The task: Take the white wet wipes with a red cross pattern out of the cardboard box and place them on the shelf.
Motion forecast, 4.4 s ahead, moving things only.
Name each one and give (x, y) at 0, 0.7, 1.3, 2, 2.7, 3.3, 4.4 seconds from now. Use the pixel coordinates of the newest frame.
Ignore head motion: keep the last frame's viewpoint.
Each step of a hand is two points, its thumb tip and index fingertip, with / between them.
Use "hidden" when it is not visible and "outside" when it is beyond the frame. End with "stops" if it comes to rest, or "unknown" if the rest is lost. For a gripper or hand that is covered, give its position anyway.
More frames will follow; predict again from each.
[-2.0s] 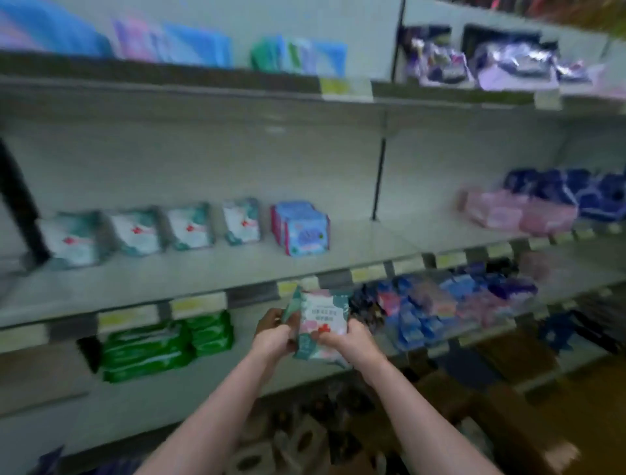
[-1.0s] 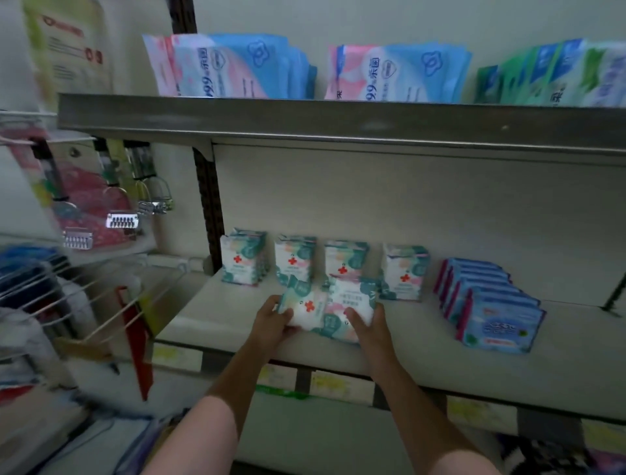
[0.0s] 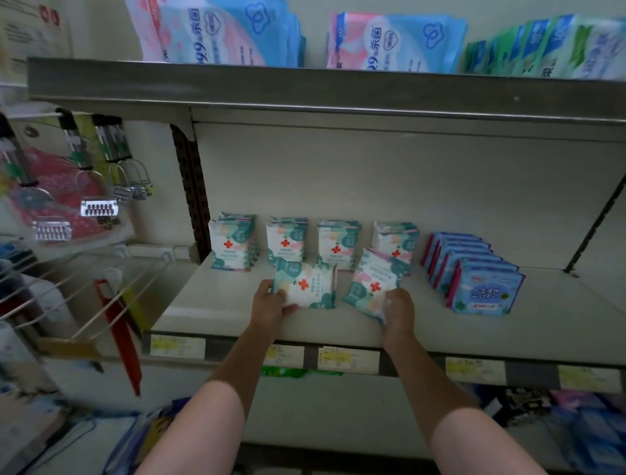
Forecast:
white wet wipes pack with red cross: (374, 284) (355, 287) (331, 273) (322, 305) (285, 277) (226, 252) hidden
white wet wipes pack with red cross: (304, 284) (315, 290) (312, 307) (323, 265) (288, 250) hidden hidden
left hand: (281, 292)/(282, 283) (310, 279)/(307, 280) (299, 287)/(307, 277) (320, 293)/(314, 282) (282, 294)/(274, 278) (223, 275)/(219, 268) outside
right hand: (385, 297)/(383, 290) (360, 295)/(366, 282) (325, 256)/(320, 244) (324, 312)/(350, 270) (281, 303)/(298, 278) (231, 276)/(236, 256) outside

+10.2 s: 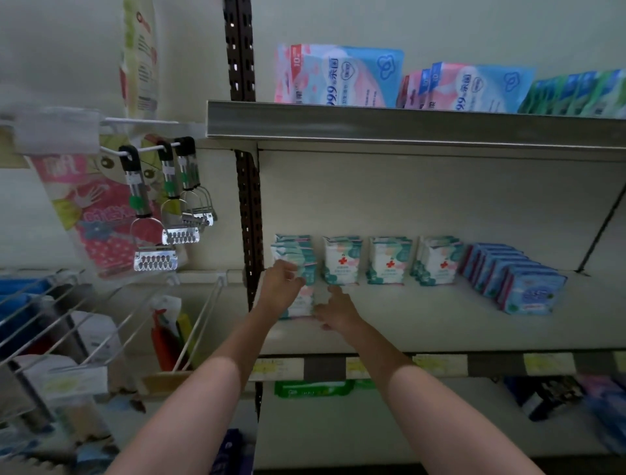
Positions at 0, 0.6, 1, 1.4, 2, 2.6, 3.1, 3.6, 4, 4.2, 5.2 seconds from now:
white wet wipes pack with red cross: hidden hidden hidden outside outside outside outside (612, 432) (439, 328) (405, 311) (385, 283)
white wet wipes pack with red cross: hidden hidden hidden hidden hidden hidden hidden (600, 374) (432, 289) (388, 281) (391, 317)
left hand: (302, 283)/(295, 272) (554, 348)/(562, 354) outside outside outside outside outside (616, 415)/(591, 409) (437, 312)/(423, 312) (400, 300)/(384, 299) (380, 292)/(377, 296)
right hand: (313, 304)/(329, 287) (549, 360)/(556, 362) outside outside outside outside outside (621, 419)/outside (443, 313)/(461, 322) (409, 297)/(427, 302) (401, 276)/(392, 280)

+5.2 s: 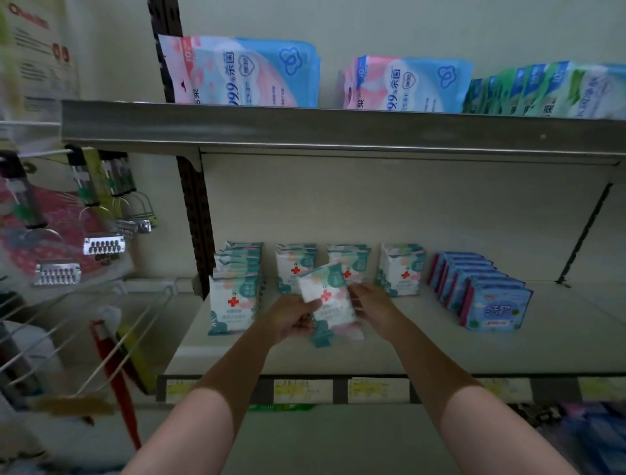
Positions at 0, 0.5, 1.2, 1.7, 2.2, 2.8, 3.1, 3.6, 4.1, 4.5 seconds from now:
white wet wipes pack with red cross: (328, 296) (324, 311) (347, 307) (354, 306) (351, 307) (334, 316) (333, 317) (350, 307) (334, 313) (317, 311)
white wet wipes pack with red cross: (333, 333) (327, 340) (310, 316) (310, 322) (310, 311) (306, 305) (303, 325) (307, 314) (301, 318) hidden
left hand: (322, 306)/(318, 310) (300, 309)/(302, 319) (300, 311)/(303, 319) (294, 303)/(300, 313) (310, 318)/(302, 288) (311, 284)/(313, 279) (292, 265)/(307, 283) (297, 313)/(306, 307) (296, 308)/(310, 312) (313, 319)/(307, 307)
right hand: (347, 288)/(337, 293) (341, 319)/(340, 312) (349, 311)/(354, 307) (355, 309)/(358, 303) (353, 310)/(356, 306) (338, 312)/(339, 300) (338, 312)/(338, 316) (355, 309)/(356, 311) (342, 309)/(345, 316) (318, 310)/(320, 305)

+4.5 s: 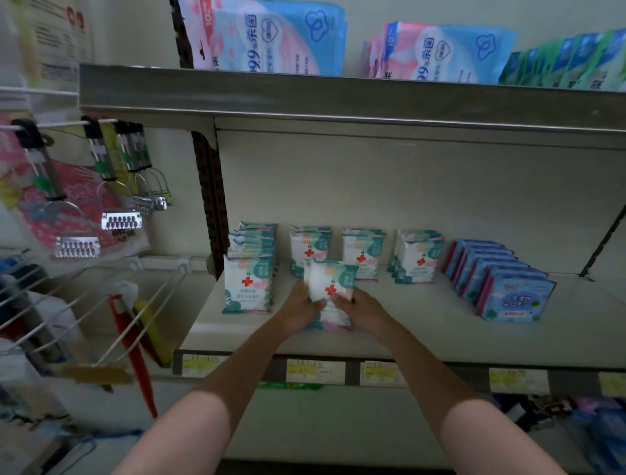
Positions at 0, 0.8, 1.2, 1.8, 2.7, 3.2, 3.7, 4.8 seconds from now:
white wet wipes pack with red cross: (332, 294) (310, 264) (310, 267) (308, 256) stops
white wet wipes pack with red cross: hidden hidden hidden hidden outside outside outside (529, 418)
white wet wipes pack with red cross: hidden hidden hidden hidden hidden hidden outside (545, 380)
left hand: (326, 302)/(321, 290) (309, 284)/(295, 275) (326, 294)/(312, 272) (574, 394)/(578, 389) outside unknown
right hand: (332, 293)/(334, 289) (309, 272)/(309, 265) (336, 287)/(349, 275) (580, 389)/(577, 400) outside outside outside (551, 472)/(552, 469)

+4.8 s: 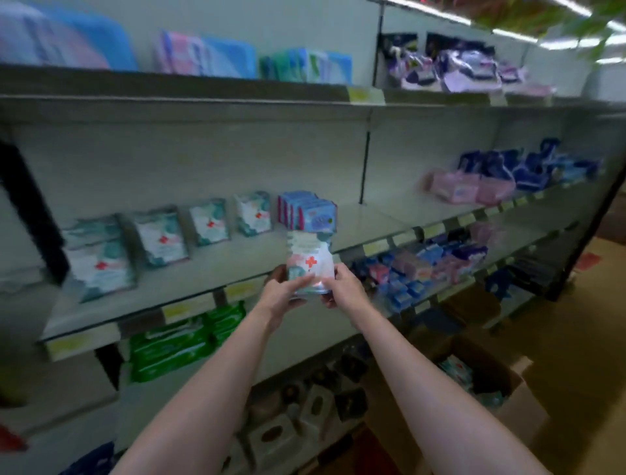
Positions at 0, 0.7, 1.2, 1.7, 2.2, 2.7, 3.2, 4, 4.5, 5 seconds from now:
white wet wipes pack with red cross: (311, 263) (184, 253) (181, 259) (183, 257) (190, 251) (202, 241) (180, 258) (161, 250) stops
white wet wipes pack with red cross: (309, 238) hidden hidden hidden (155, 258) (169, 258) hidden hidden hidden hidden
left hand: (310, 272)/(306, 266) (177, 228)/(173, 225) (182, 258)/(170, 246) (181, 266)/(173, 251) (159, 268)/(161, 257) (160, 267)/(162, 260) (167, 258)/(173, 256) (169, 265)/(143, 263) (157, 248)/(142, 232) (264, 247)/(272, 237)
right hand: (322, 281)/(321, 279) (197, 253)/(208, 224) (178, 276)/(188, 256) (182, 273)/(192, 261) (191, 265)/(193, 255) (203, 257)/(202, 248) (187, 268)/(194, 262) (169, 266)/(168, 259) (181, 261)/(189, 242) (283, 251)/(281, 244)

